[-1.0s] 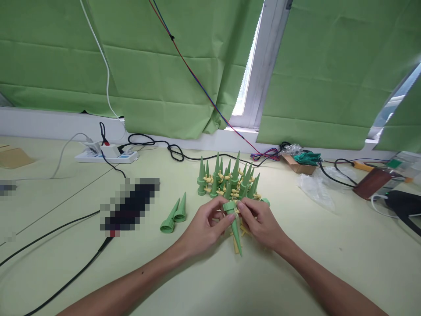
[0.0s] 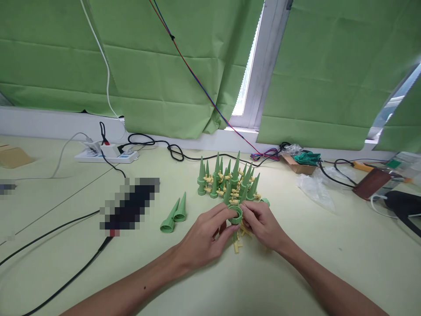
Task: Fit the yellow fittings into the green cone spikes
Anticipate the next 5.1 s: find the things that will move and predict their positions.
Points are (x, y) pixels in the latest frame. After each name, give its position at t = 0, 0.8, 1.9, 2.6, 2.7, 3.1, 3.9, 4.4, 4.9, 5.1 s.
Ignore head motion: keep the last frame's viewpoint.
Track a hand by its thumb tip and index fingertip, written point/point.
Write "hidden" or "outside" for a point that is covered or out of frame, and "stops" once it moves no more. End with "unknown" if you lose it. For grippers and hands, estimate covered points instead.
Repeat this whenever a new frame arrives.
small yellow fitting: hidden hidden (241, 207) (236, 208) (236, 208) (235, 210) (235, 212) (236, 214) (237, 211) (238, 210)
left hand: (235, 226)/(239, 222) (233, 228)/(240, 222) (228, 200)/(227, 230) (233, 205)/(229, 221) (234, 206)/(230, 221) (236, 209)/(226, 221) (237, 216)/(232, 220) (236, 222)/(230, 228) (235, 226)/(240, 226) (233, 226)/(241, 222)
right hand: (240, 205)/(252, 223) (240, 205)/(254, 223) (242, 202)/(247, 217) (238, 205)/(241, 217) (237, 204)/(242, 218) (237, 205)/(245, 219) (236, 208)/(248, 221) stops

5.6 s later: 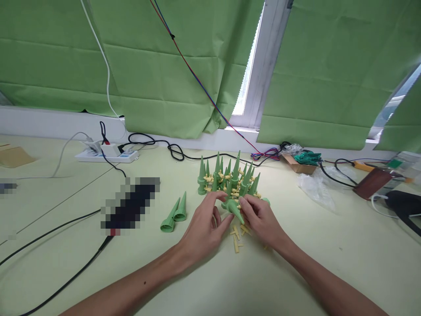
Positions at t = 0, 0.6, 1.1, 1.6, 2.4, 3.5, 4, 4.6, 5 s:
green cone spike: (234, 209) (234, 216) (233, 217) (232, 216) (235, 219) (230, 211) (231, 212) stops
left hand: (232, 214)/(229, 200) (236, 204)/(233, 218) (238, 209)/(233, 215) (238, 216)/(233, 209) (226, 221)/(239, 214) (234, 204)/(231, 220) (237, 209)/(233, 221) (239, 216)/(235, 220) (238, 218)/(234, 221)

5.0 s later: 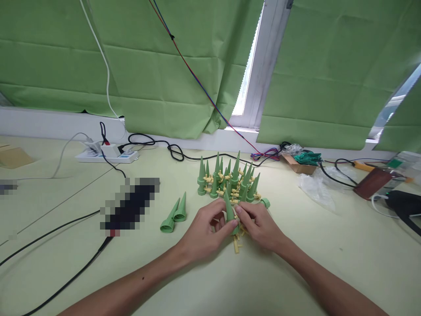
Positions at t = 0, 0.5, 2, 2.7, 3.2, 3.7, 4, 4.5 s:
small yellow fitting: (235, 212) hidden (240, 203) (237, 206) (237, 209) (238, 212) hidden hidden
left hand: (237, 219)/(234, 222) (235, 226)/(233, 230) (229, 202)/(226, 203) (237, 207)/(229, 218) (238, 212)/(227, 213) (235, 217)/(231, 208) (228, 219)/(235, 210) (224, 219)/(237, 214)
right hand: (236, 207)/(248, 222) (236, 209)/(249, 223) (241, 198)/(248, 213) (238, 200)/(244, 215) (238, 201)/(245, 216) stops

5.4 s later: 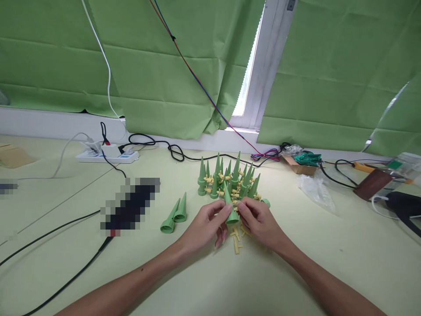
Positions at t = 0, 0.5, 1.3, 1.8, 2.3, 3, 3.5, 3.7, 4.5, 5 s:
green cone spike: (230, 210) (229, 208) (230, 216) (230, 216) (236, 208) (233, 219) (233, 220) (233, 219) (234, 216) (233, 214)
left hand: (234, 203)/(228, 220) (237, 211)/(228, 219) (236, 222)/(237, 221) (234, 221)/(239, 216) (230, 205)/(227, 200) (240, 211)/(232, 218) (239, 215)/(231, 216) (239, 218)/(231, 213) (232, 221)/(239, 218) (230, 216)/(225, 213)
right hand: (238, 204)/(245, 219) (237, 205)/(245, 219) (236, 206)/(248, 223) (236, 205)/(247, 223) (244, 198)/(250, 214) (239, 204)/(244, 218) stops

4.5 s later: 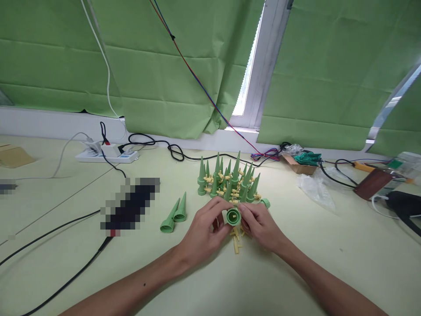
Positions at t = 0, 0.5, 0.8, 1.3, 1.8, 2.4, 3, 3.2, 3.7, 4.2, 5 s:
green cone spike: (234, 216) (232, 213) (231, 210) (229, 209) (229, 210) (231, 213) (235, 205) (234, 212) (232, 216) stops
left hand: (232, 221)/(239, 217) (229, 215)/(225, 212) (229, 199)/(227, 221) (236, 206)/(226, 219) (238, 215)/(231, 219) (235, 219)/(234, 218) (230, 202)/(229, 211) (230, 200)/(231, 214) (235, 207)/(228, 206) (237, 212)/(231, 203) (237, 218)/(233, 201)
right hand: (238, 204)/(248, 225) (239, 203)/(248, 222) (239, 203)/(246, 220) (236, 206)/(243, 220) (236, 205)/(248, 221) (237, 205)/(248, 223) (244, 199)/(248, 214) (240, 202)/(244, 217) (237, 204)/(242, 218) (238, 204)/(249, 220) (239, 203)/(249, 224)

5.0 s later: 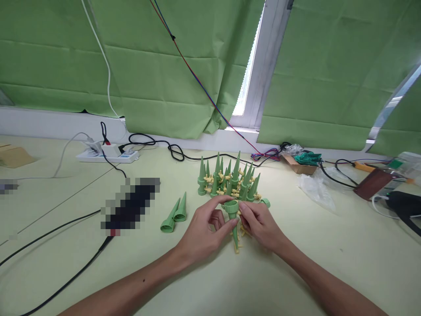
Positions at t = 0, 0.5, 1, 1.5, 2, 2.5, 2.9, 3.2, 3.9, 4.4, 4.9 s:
left hand: (237, 218)/(234, 201) (235, 219)/(234, 199) (229, 198)/(229, 217) (233, 206)/(231, 209) (238, 213)/(233, 206) (233, 219)/(244, 213) (233, 218)/(239, 218) (236, 218)/(233, 226) (241, 220)/(238, 224) (238, 219)/(236, 224) (232, 203)/(225, 218)
right hand: (239, 203)/(249, 224) (240, 203)/(248, 226) (241, 202)/(246, 219) (237, 206)/(245, 221) (238, 205)/(250, 221) (238, 203)/(247, 226) (237, 205)/(248, 225) (236, 207)/(249, 223) (235, 210)/(249, 225) (236, 209)/(249, 224) (230, 215)/(246, 226)

